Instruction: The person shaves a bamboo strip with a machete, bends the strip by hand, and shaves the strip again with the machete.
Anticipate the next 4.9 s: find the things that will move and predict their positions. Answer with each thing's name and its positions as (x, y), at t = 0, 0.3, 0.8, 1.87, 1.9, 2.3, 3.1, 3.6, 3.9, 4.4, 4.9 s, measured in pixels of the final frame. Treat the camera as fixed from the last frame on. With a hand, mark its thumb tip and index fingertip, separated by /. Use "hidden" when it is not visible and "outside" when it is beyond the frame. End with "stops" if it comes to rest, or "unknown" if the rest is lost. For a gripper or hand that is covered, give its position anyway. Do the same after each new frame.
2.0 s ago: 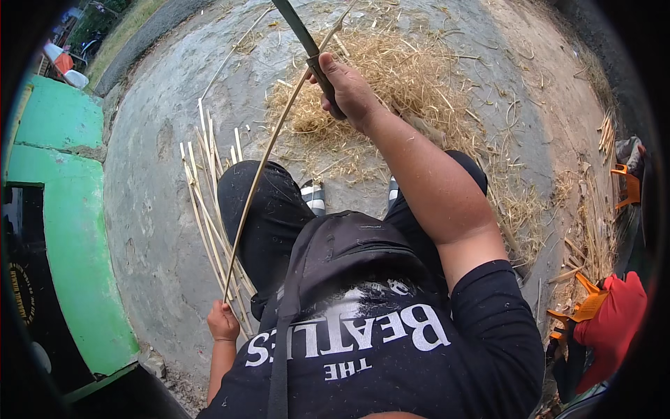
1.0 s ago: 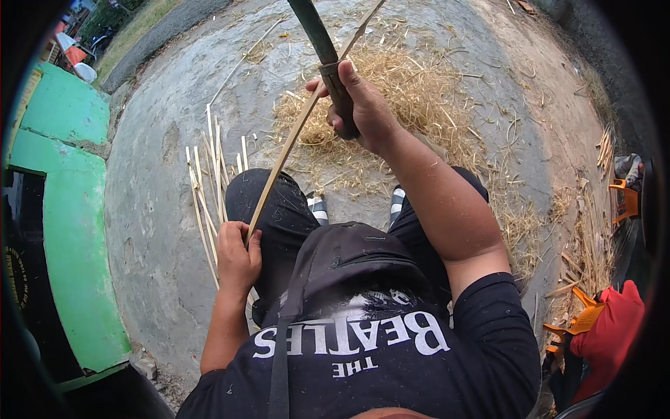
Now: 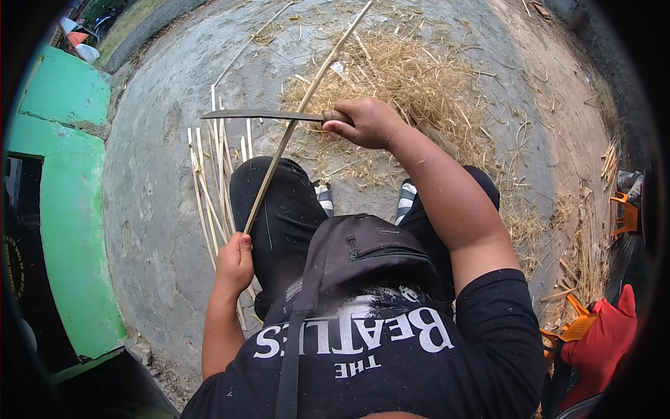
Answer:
long thin bamboo strip: (283, 145) (282, 153) (291, 137) (286, 146) (286, 143) (286, 147) (291, 129) (295, 125) (292, 138) stops
machete with wooden handle: (275, 114) (273, 137) (305, 84) (285, 121) (299, 89) (282, 126) (268, 147) (269, 148) (312, 71) (370, 34) (285, 117)
left hand: (249, 235)/(248, 249) (249, 235)/(247, 249) (250, 232)/(247, 247) (246, 256)/(244, 270) (246, 255)/(245, 270) (247, 251)/(247, 265) (249, 252)/(249, 263) (248, 246)/(249, 259) (247, 251)/(248, 264) (243, 263)/(243, 278) (250, 261)/(248, 274)
right hand: (321, 135)/(346, 127) (319, 144)/(343, 132) (339, 101)/(360, 102) (338, 118)/(359, 114) (343, 110)/(363, 109) (334, 134)/(355, 117) (314, 153)/(334, 132) (326, 131)/(339, 122) (367, 97)/(373, 97) (396, 84)/(401, 82) (351, 106)/(354, 104)

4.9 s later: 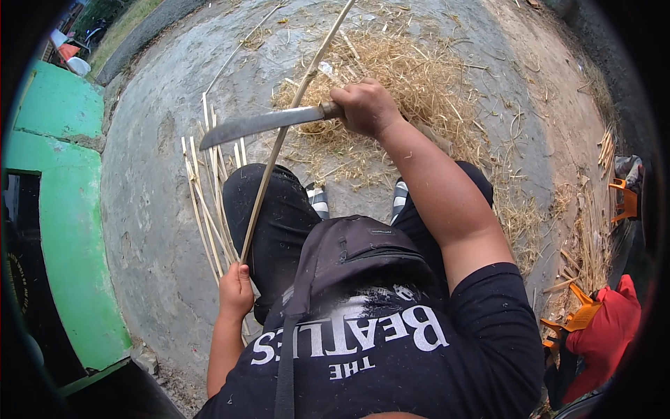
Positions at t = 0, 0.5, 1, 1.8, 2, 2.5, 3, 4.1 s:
long thin bamboo strip: (277, 145) (282, 147) (279, 145) (283, 152) (284, 155) (280, 166) stops
machete with wooden handle: (272, 120) (312, 55) (301, 60) (283, 110) (326, 58) (335, 62) (324, 56) (301, 90)
left hand: (246, 265)/(245, 279) (244, 259)/(241, 272) (244, 260)/(240, 271) (240, 274)/(237, 285) (236, 275)/(233, 286) (226, 290)/(224, 302) (228, 288)/(226, 299) (225, 283)/(221, 297)
right hand: (337, 105)/(340, 103) (362, 86)/(366, 87) (358, 88)/(360, 88) (358, 104)/(356, 100) (378, 88)/(376, 86) (387, 89)/(385, 85) (380, 88)/(378, 84) (369, 89)/(368, 87)

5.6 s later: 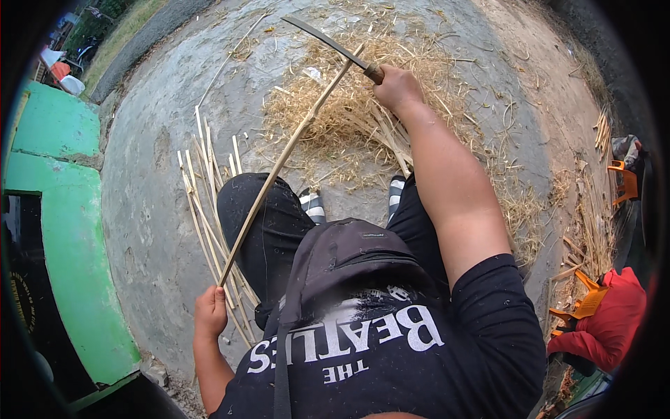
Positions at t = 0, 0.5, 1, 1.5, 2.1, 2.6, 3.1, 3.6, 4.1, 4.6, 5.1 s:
long thin bamboo strip: (276, 170) (269, 159) (265, 153) (264, 161) (270, 152) (285, 130) (276, 141) (273, 145) (278, 145) (272, 132) (268, 123)
machete with wooden handle: (336, 46) (429, 30) (263, 105) (260, 147) (280, 76) (266, 157) (265, 106) (272, 97) (314, 56) (315, 51) (308, 43)
left hand: (220, 286)/(219, 301) (229, 290)/(228, 301) (235, 277)/(241, 290) (239, 274)/(240, 284) (242, 266)/(240, 276) (241, 260)/(240, 272) (242, 257)/(241, 269) (241, 266)/(241, 276) (233, 281)/(234, 295) (227, 275)/(229, 287) (228, 275)/(232, 284)
right hand: (382, 83)/(382, 79) (413, 76)/(419, 79) (334, 98)/(336, 91) (327, 115)/(330, 111) (341, 89)/(345, 89) (322, 108)/(327, 109) (334, 100)/(337, 99) (344, 93)/(344, 92) (371, 86)/(367, 83) (370, 86)/(367, 83) (360, 82)/(359, 76)

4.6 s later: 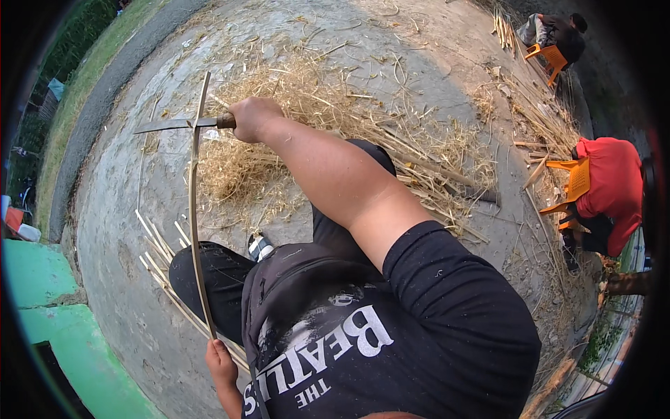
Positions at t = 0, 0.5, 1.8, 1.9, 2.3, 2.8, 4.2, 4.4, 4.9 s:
long thin bamboo strip: (193, 204) (186, 200) (194, 205) (194, 204) (198, 200) (198, 199) (201, 210) (209, 202) (212, 216)
machete with wooden handle: (186, 124) (178, 120) (180, 116) (182, 116) (184, 112) (173, 134) (182, 198) (195, 108) (198, 132)
left hand: (215, 339)/(224, 349) (216, 338)/(225, 345) (219, 338)/(228, 347) (221, 337)/(229, 345) (223, 332)/(230, 341) (226, 328)/(231, 338) (225, 328)/(230, 338) (223, 334)/(229, 342) (226, 353)/(231, 364)
right hand: (242, 127)/(240, 124) (232, 128)/(231, 123) (235, 126)/(236, 120) (238, 123)/(238, 119) (236, 129)/(238, 120) (228, 132)/(229, 126) (229, 160)/(225, 158) (249, 117)/(247, 115) (252, 119)/(249, 116)

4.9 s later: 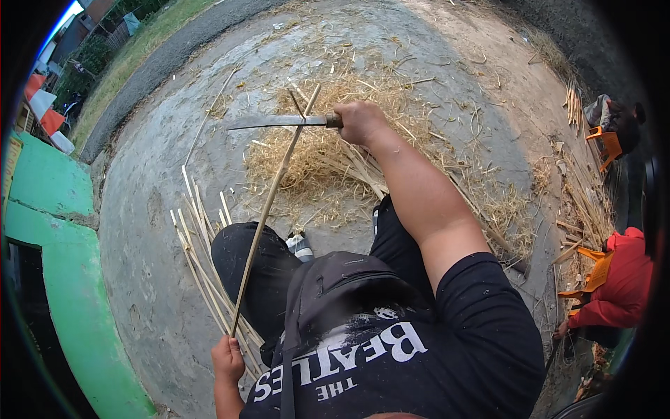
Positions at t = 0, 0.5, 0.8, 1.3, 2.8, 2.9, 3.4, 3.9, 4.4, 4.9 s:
long thin bamboo strip: (268, 204) (254, 210) (263, 204) (254, 192) (250, 198) (250, 200) (261, 204) (248, 186) (249, 172) (266, 189)
machete with wooden handle: (285, 120) (281, 108) (273, 118) (276, 102) (250, 160) (254, 169) (268, 153) (339, 50) (247, 158) (295, 93)
left hand: (234, 337)/(233, 348) (231, 341)/(231, 352) (236, 334)/(237, 345) (242, 326)/(243, 337) (232, 326)/(234, 337) (232, 326)/(233, 337) (225, 333)/(226, 344) (227, 323)/(229, 332) (229, 308)/(229, 321) (235, 309)/(235, 322)
right hand: (341, 128)/(339, 124) (335, 129)/(334, 126) (329, 140)/(327, 135) (326, 125)/(332, 120) (316, 138)/(321, 135) (315, 140)/(319, 138) (335, 132)/(332, 128) (347, 96)/(360, 95) (306, 162)/(307, 153) (336, 128)/(335, 122)

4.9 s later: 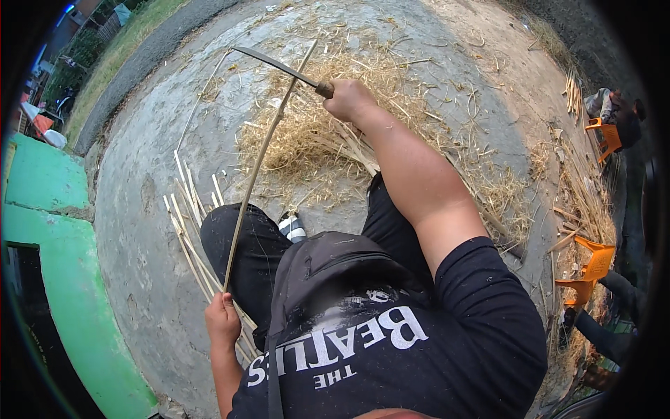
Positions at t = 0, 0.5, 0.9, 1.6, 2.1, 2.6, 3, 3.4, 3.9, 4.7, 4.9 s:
long thin bamboo strip: (256, 168) (251, 176) (246, 176) (244, 167) (242, 164) (244, 173) (246, 180) (246, 174) (238, 155) (241, 154) (243, 153)
machete with wooden handle: (285, 69) (253, 109) (244, 125) (238, 124) (229, 180) (256, 84) (251, 125) (269, 92) (251, 102) stops
left hand: (228, 292)/(228, 305) (229, 292)/(229, 305) (229, 290)/(232, 304) (232, 291)/(236, 305) (232, 291)/(237, 305) (232, 291)/(237, 306) (227, 287)/(233, 304) (229, 290)/(235, 305) (220, 285)/(227, 302) (225, 284)/(231, 287) (230, 283)/(235, 286)
right hand: (328, 103)/(326, 98) (310, 124)/(309, 120) (302, 134)/(304, 132) (297, 126)/(301, 122) (288, 144)/(290, 141) (303, 113)/(306, 109) (304, 127)/(306, 125) (315, 113)/(316, 111) (300, 126)/(302, 115) stops

